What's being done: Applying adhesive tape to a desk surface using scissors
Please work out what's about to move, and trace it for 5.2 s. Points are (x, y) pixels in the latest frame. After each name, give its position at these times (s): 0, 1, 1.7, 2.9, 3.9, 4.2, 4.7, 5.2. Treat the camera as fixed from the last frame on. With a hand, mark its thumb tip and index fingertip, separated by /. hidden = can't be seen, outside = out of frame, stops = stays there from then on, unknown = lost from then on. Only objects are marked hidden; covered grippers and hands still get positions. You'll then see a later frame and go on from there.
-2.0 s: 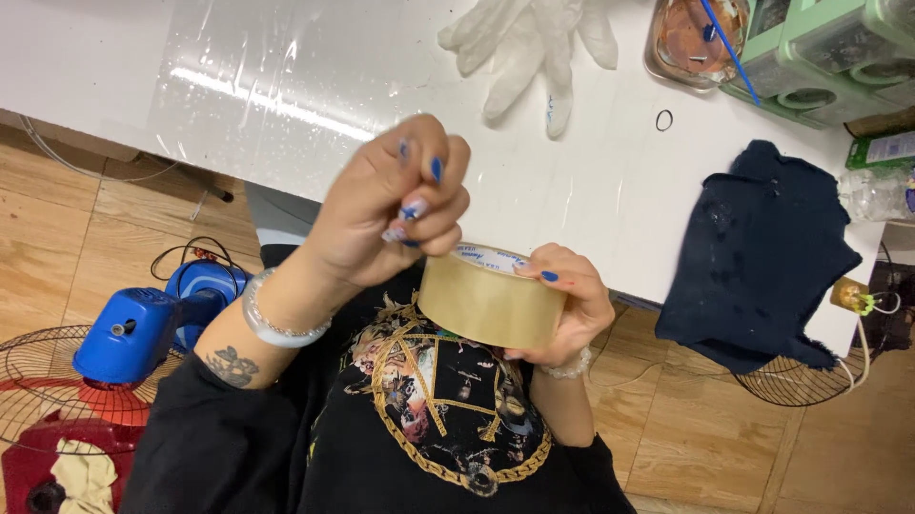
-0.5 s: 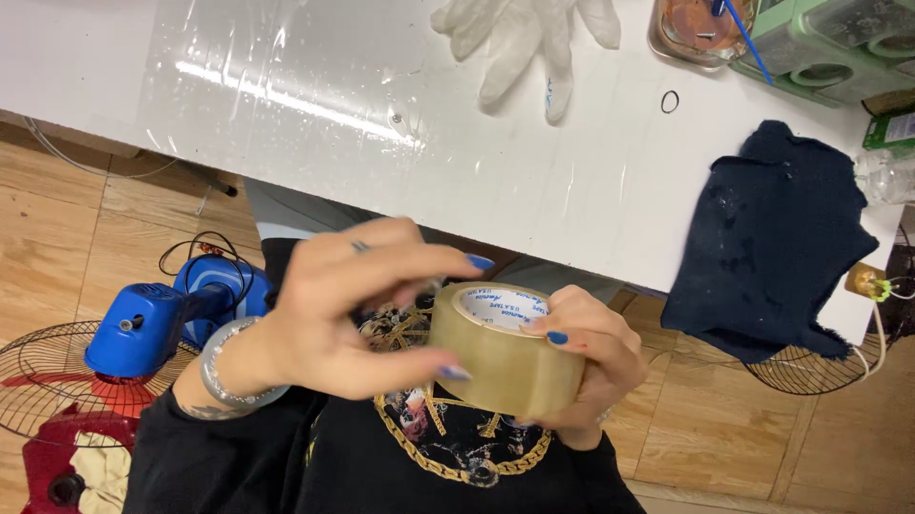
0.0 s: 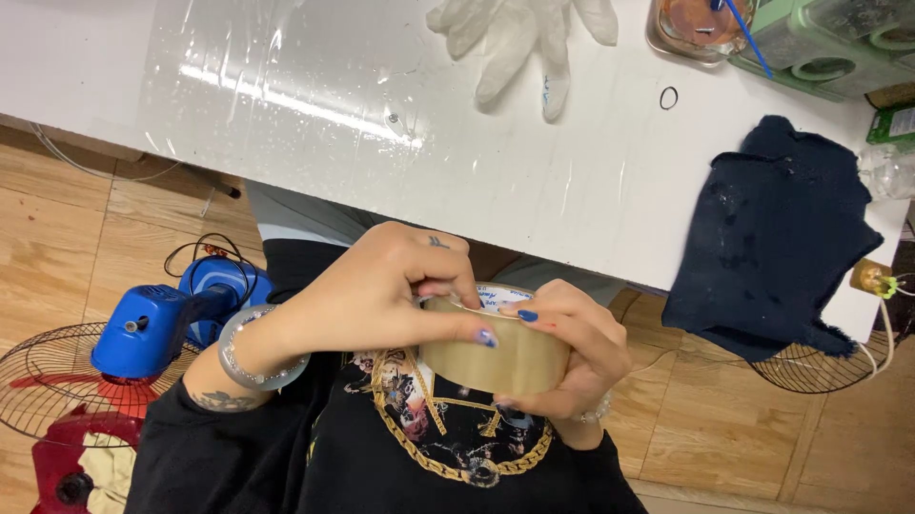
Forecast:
roll of clear packing tape: (496, 343) (491, 296) (491, 331) (477, 328) (497, 286) (507, 311) (519, 305) (530, 296)
left hand: (494, 336)/(469, 320) (469, 355)/(427, 272) (480, 407)/(440, 308) (480, 340)/(437, 309) (465, 306)/(438, 299) (490, 323)/(453, 314) (505, 303)/(474, 277) (513, 270)/(489, 239)
right hand: (493, 397)/(527, 321) (537, 353)/(556, 278) (548, 376)/(561, 305) (520, 388)/(539, 309) (494, 358)/(524, 262) (449, 346)/(507, 247) (494, 358)/(519, 266) (527, 364)/(546, 273)

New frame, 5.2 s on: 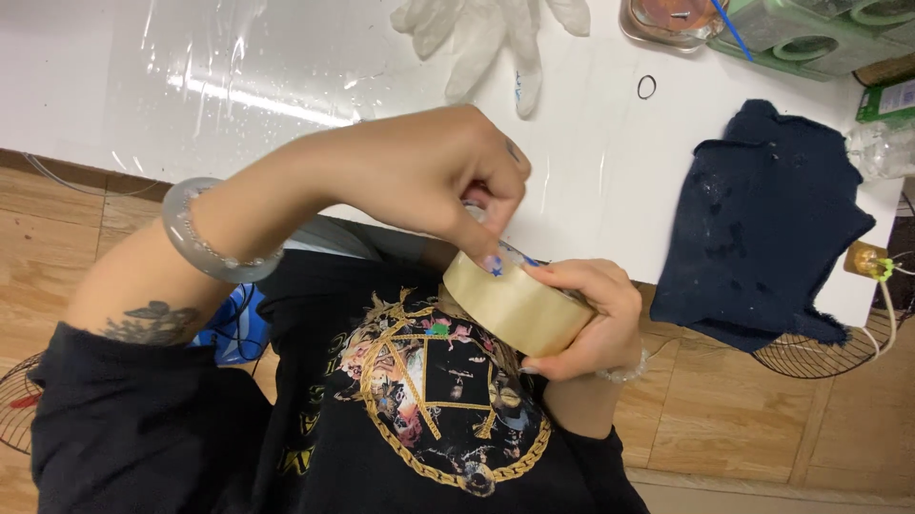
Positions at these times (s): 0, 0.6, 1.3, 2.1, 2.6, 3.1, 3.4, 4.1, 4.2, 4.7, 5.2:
roll of clear packing tape: (516, 298) (519, 300) (520, 305) (527, 308) (555, 305) (539, 305) (538, 303) (540, 305) (539, 304) (517, 269) (509, 256)
crumpled piece of clear tape: hidden hidden (472, 216) (449, 296) hidden hidden hidden hidden hidden hidden (445, 206)
left hand: (494, 275)/(468, 244) (494, 267)/(480, 238) (464, 257)/(505, 248) (500, 369)/(467, 281) (541, 317)/(501, 321) (529, 277)/(490, 292) (520, 270)/(480, 284) (475, 261)/(445, 267) (472, 259)/(439, 265) (407, 204)/(388, 214) (505, 178)/(452, 191)
right hand: (518, 366)/(534, 273) (524, 370)/(540, 286) (526, 380)/(546, 312) (538, 379)/(559, 310) (500, 329)/(559, 269) (504, 339)/(560, 281) (511, 347)/(558, 290) (536, 363)/(568, 303) (538, 366)/(570, 304) (531, 332)/(575, 274) (503, 299)/(550, 229)

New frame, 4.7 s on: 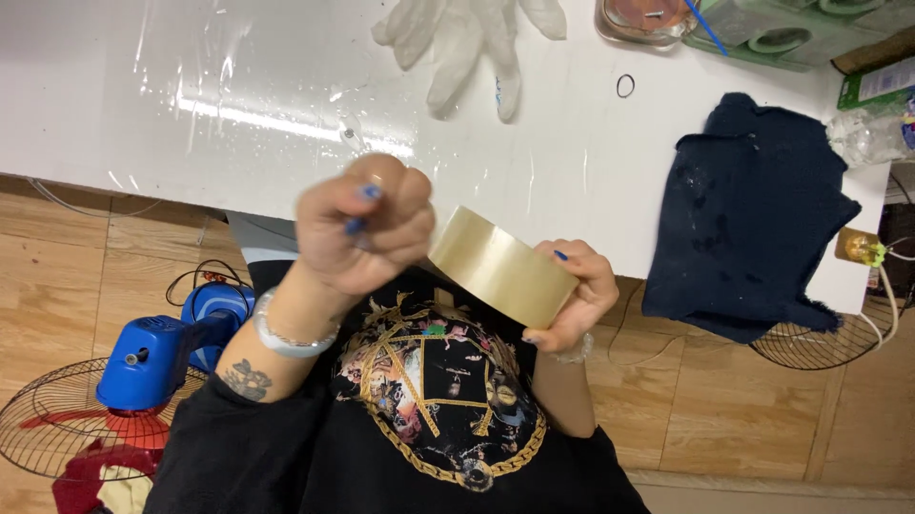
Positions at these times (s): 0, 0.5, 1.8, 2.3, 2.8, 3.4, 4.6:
roll of clear packing tape: (502, 267) (481, 250) (534, 302) (528, 295) (515, 293) (496, 277) (496, 276)
small metal scissors: hidden hidden hidden hidden hidden (620, 227) (673, 288)
crumpled piece of clear tape: hidden (409, 201) (451, 247) (426, 239) (408, 233) (419, 224) (447, 232)
left hand: (382, 205)/(366, 215) (463, 172)/(416, 187) (259, 140)/(468, 260) (284, 102)/(448, 247) (283, 104)/(422, 245) (341, 135)/(435, 211) (456, 181)/(479, 212)
right hand: (518, 329)/(559, 269) (483, 295)/(526, 225) outside outside outside (667, 216)/(653, 209) (616, 286)/(634, 279)

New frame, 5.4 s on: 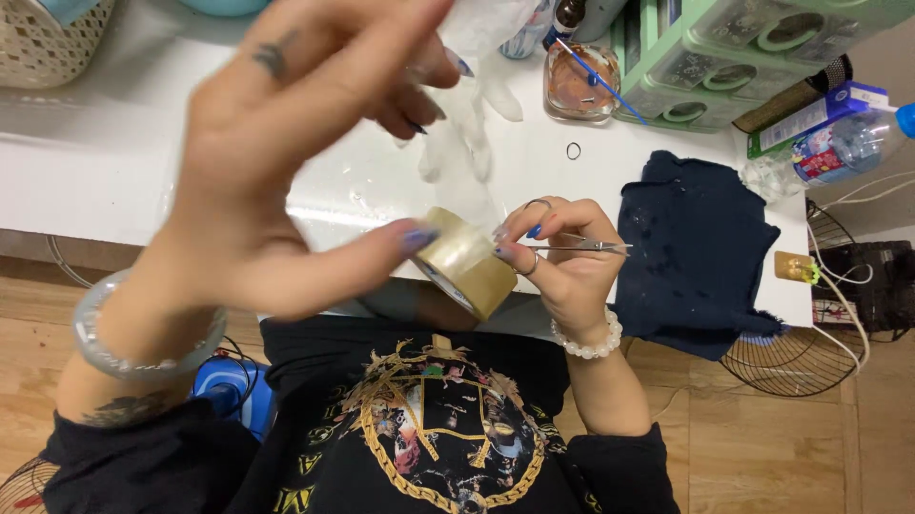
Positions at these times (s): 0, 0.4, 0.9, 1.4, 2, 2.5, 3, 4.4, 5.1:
roll of clear packing tape: (465, 263) (464, 262) (463, 256) (467, 269) (465, 264) (461, 269) (447, 257) stops
small metal scissors: (578, 247) (582, 238) (579, 225) (579, 229) (582, 236) (652, 225) (534, 166) (563, 205) (578, 213)
crumpled piece of clear tape: hidden hidden hidden (477, 225) (488, 204) (480, 217) (472, 206) (464, 207) (475, 186)
left hand: (430, 211)/(431, 2) (236, 142)/(297, 42) (410, 215)/(378, 74) (459, 231)/(471, 210) (474, 240)/(490, 163) (465, 228)/(474, 149) (449, 232)/(460, 166) (420, 262)/(447, 241) (412, 244)/(483, 193)
right hand: (503, 245)/(547, 238) (507, 240)/(547, 231) (500, 229)/(541, 220) (498, 225)/(541, 220) (502, 229)/(542, 223) (562, 258)/(589, 224) (483, 211)/(498, 188) (481, 206)/(526, 211) (493, 217)/(532, 213)

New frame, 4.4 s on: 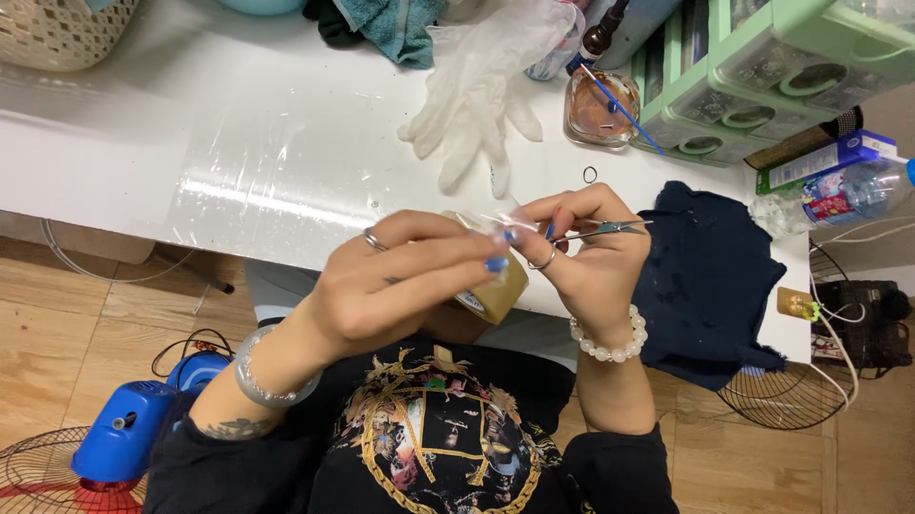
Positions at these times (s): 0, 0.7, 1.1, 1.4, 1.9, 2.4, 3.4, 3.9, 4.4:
small metal scissors: (595, 231) (608, 240) (597, 250) (695, 225) (622, 230) (571, 234) (546, 247) (551, 241) (546, 248)
crumpled piece of clear tape: (500, 227) (513, 207) (515, 213) (551, 237) (526, 201) (524, 209) stops
left hand: (462, 281)/(488, 262) (458, 264)/(522, 215) (495, 248)/(506, 229) (512, 258)/(542, 239) (513, 277)/(510, 219) (499, 249)/(509, 230) (501, 248)/(509, 227) (488, 240)/(508, 225) (490, 248)/(510, 231)
right hand: (511, 226)/(556, 234) (522, 237)/(562, 237) (517, 249)/(546, 215) (583, 249)/(606, 194) (617, 240)/(653, 195) (575, 267)/(573, 215) (553, 279)/(550, 231) (559, 257)/(563, 241) (547, 275)/(553, 235)

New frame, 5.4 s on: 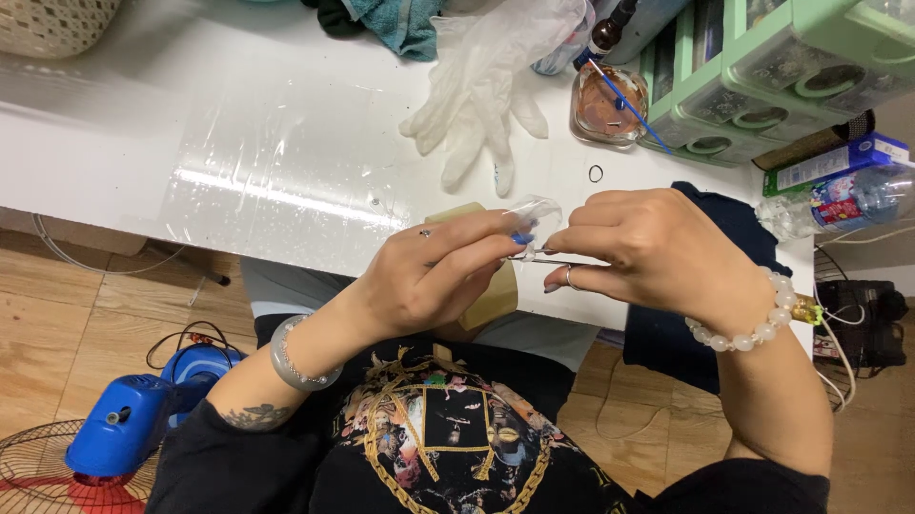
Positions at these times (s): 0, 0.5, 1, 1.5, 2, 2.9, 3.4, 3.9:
roll of clear packing tape: (485, 281) (481, 282) (480, 281) (472, 276) (480, 281) (470, 286) (456, 266) (460, 248)
small metal scissors: (546, 260) (537, 264) (530, 263) (628, 217) (590, 234) (579, 216) (573, 206) (573, 206)
crumpled piece of clear tape: (535, 218) (532, 218) (531, 213) (498, 180) (511, 182) (513, 208) (584, 90) hidden
left hand: (493, 252)/(515, 238) (496, 253)/(513, 238) (502, 254)/(516, 234) (489, 233)/(484, 189) (494, 247)/(502, 209) (492, 262)/(514, 250) (480, 239)/(460, 226) (477, 224)/(456, 198)
right hand: (545, 283)/(556, 250) (532, 293)/(538, 252) (520, 289)/(549, 254) (625, 267)/(639, 206) (593, 273)/(611, 249) (531, 186)/(542, 202) (595, 109)/outside (691, 129)/(686, 128)

